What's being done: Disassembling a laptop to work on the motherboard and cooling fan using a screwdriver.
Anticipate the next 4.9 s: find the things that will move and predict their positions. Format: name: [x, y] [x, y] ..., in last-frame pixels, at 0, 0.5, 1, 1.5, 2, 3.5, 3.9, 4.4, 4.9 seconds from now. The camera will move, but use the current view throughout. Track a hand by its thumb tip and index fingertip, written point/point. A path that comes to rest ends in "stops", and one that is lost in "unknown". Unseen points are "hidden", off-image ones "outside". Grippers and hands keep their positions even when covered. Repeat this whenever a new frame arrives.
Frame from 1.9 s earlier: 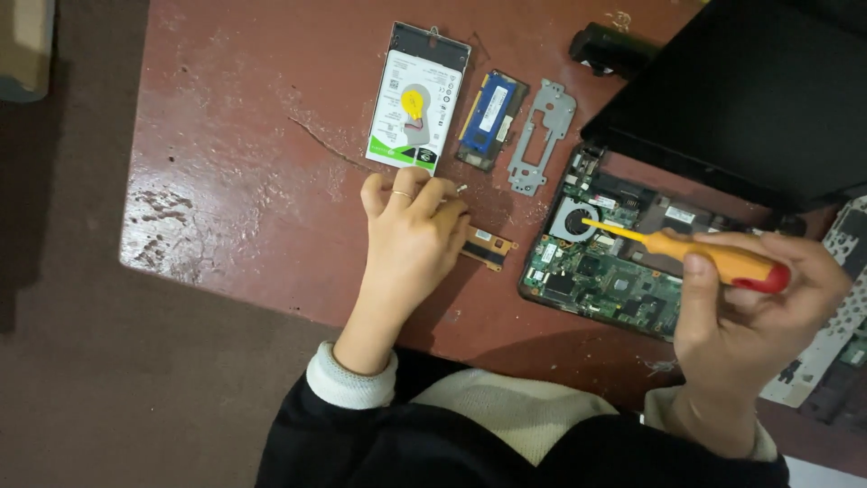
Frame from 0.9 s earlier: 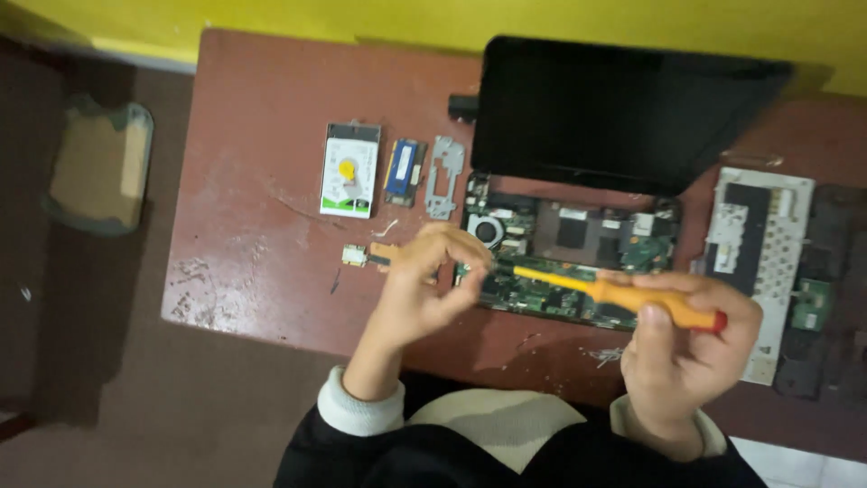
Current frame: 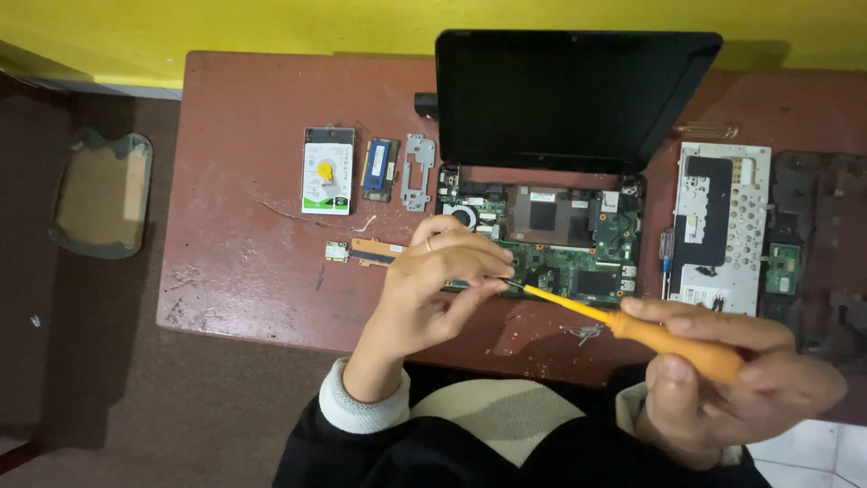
yellow screwdriver with red cap: [643, 333] [593, 315] [527, 238] [493, 237] [485, 240] [475, 248] [473, 249] [438, 243] [455, 242]
tiny black screw: [507, 281] [474, 262] [451, 222] hidden hidden hidden hidden hidden hidden
left hand: [509, 286]/[483, 284] [495, 287]/[457, 269] [460, 250]/[437, 218] [475, 281]/[473, 257] [479, 290]/[477, 265] [479, 292]/[477, 265] [477, 292]/[476, 264] [481, 302]/[476, 283] [474, 290]/[475, 272]
right hand: [668, 374]/[755, 362] [614, 356]/[687, 352] [531, 245]/[566, 234] [491, 247]/[512, 230] [485, 248]/[498, 235] [474, 255]/[485, 248] [472, 258]/[485, 251] [439, 286]/[430, 278] [441, 245]/[466, 236]

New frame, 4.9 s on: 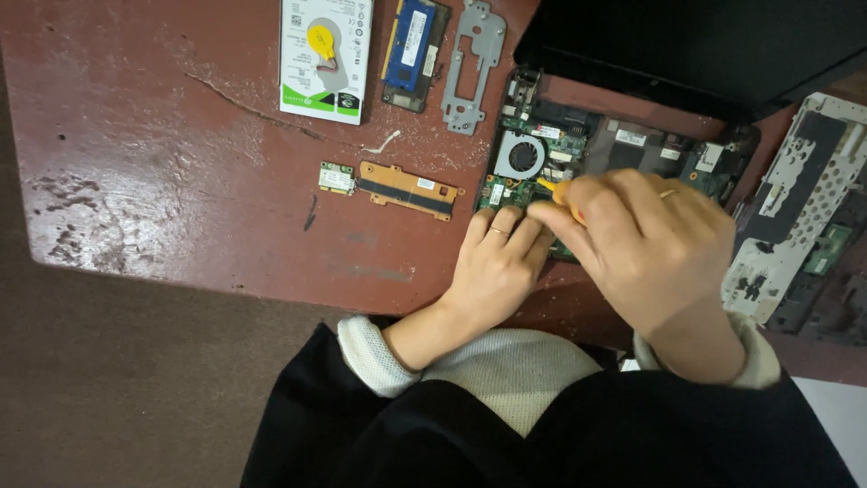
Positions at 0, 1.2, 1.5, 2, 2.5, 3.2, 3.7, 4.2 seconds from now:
yellow screwdriver with red cap: [562, 194] [610, 195] [601, 177] [629, 192] [616, 207] [620, 228] [625, 222] [623, 207]
left hand: [542, 244]/[546, 221] [582, 224]/[584, 155] [566, 206]/[591, 194] [597, 209]/[635, 191] [590, 232]/[614, 209] [599, 210]/[631, 207] [606, 216]/[636, 210] [589, 223]/[630, 201]
right hand: [535, 192]/[586, 190] [586, 151]/[651, 207] [636, 232]/[598, 206] [605, 230]/[678, 140] [569, 205]/[670, 237] [642, 259]/[626, 212] [650, 248]/[641, 203] [616, 244]/[664, 149]

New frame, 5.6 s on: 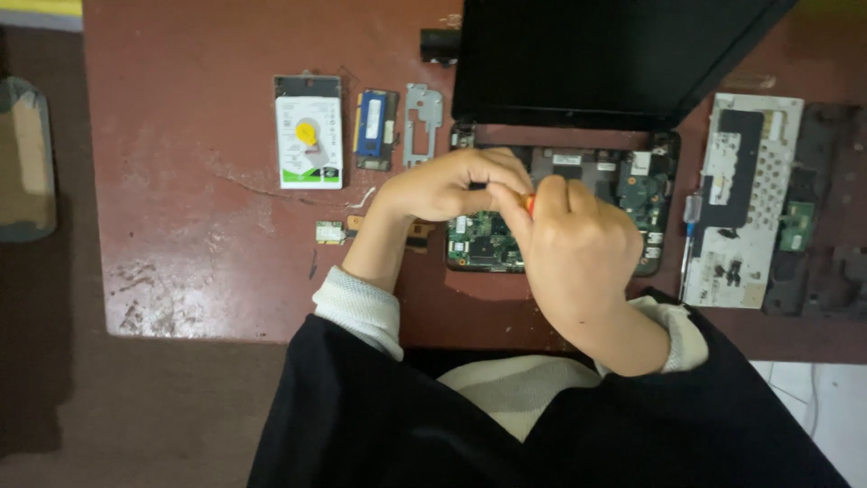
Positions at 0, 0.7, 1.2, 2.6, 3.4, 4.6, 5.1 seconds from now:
yellow screwdriver with red cap: [527, 203] [679, 232] [669, 255] [661, 245] stops
left hand: [506, 214]/[531, 203] [505, 198]/[518, 166] [455, 224]/[456, 206] [478, 276]/[481, 247] [473, 261]/[462, 227] [462, 253]/[455, 214] [460, 247]/[456, 215]
right hand: [506, 178]/[555, 217] [726, 224]/[753, 174] [676, 213]/[688, 191] [465, 224]/[456, 216] [464, 219]/[467, 216] [467, 212]/[462, 212] [462, 209]/[462, 209]

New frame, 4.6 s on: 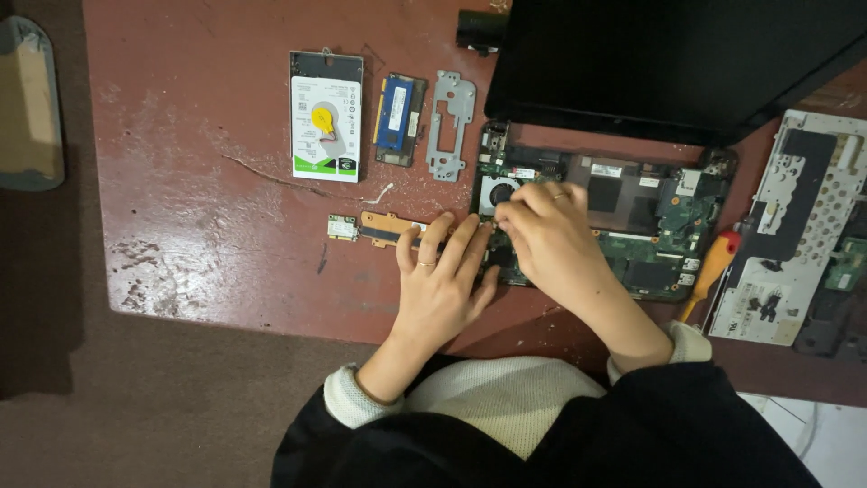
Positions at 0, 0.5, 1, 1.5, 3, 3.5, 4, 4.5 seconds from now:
left hand: [494, 264]/[490, 224] [492, 259]/[492, 226] [486, 259]/[476, 215] [482, 262]/[474, 222] [487, 227]/[485, 227] [573, 223]/[566, 187] [560, 221]/[569, 182] [596, 264]/[617, 223]
right hand: [503, 218]/[496, 217] [499, 218]/[498, 217] [492, 224]/[498, 223] [494, 221]/[498, 225] [617, 301]/[613, 296] [617, 300]/[613, 290] [616, 297]/[612, 286] [703, 294]/[704, 287]

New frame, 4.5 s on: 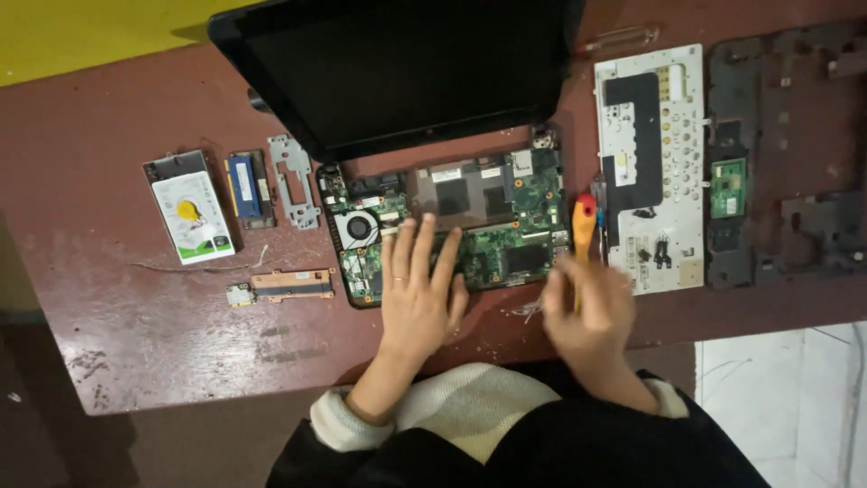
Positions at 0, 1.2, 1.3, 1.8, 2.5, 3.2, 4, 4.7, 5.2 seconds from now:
yellow screwdriver with red cap: [583, 244] [591, 271] [596, 276] [829, 284] [808, 278] [826, 434] [640, 425] [607, 368] [466, 214]
tiny black screw: hidden hidden hidden hidden hidden [686, 366] [487, 343] hidden hidden
left hand: [461, 268]/[457, 227] [499, 272]/[497, 230] [521, 272]/[518, 231] [635, 268]/[645, 247] [654, 253]/[660, 246] [675, 352]/[689, 356] [480, 349]/[495, 344] [438, 346]/[413, 269] [381, 249]/[362, 227]
right hand: [556, 270]/[556, 263] [588, 282]/[610, 244] [588, 294]/[603, 253] [857, 288]/[831, 261] [832, 277]/[815, 258] [858, 479]/outside [651, 454]/[578, 403] [556, 389]/[594, 373] [408, 221]/[424, 205]

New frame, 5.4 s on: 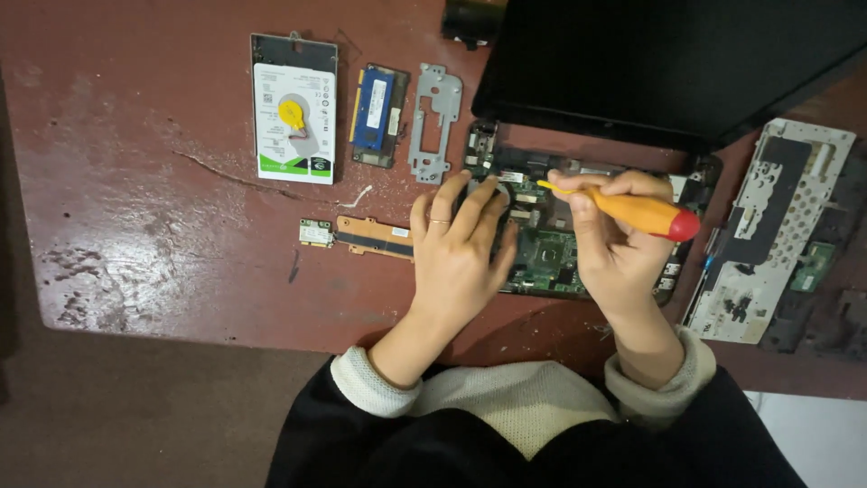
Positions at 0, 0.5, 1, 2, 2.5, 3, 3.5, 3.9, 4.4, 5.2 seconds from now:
yellow screwdriver with red cap: [616, 206] [591, 197] [571, 200] [582, 208] [587, 209] [586, 200] [569, 207] [628, 232] outside outside
left hand: [511, 219]/[506, 196] [508, 218]/[504, 196] [596, 243]/[578, 197] [559, 207]/[614, 171] [574, 226]/[599, 193] [576, 230]/[584, 203] [564, 228]/[577, 198] [570, 258]/[590, 178] [710, 323]/[726, 300] [747, 303]/[764, 297]
right hand: [572, 192]/[602, 189] [544, 182]/[571, 181] [543, 182]/[580, 193] [605, 221]/[587, 198] [584, 248]/[573, 182] [564, 232]/[629, 143] [580, 222]/[574, 195] [611, 243]/[651, 211] outside outside

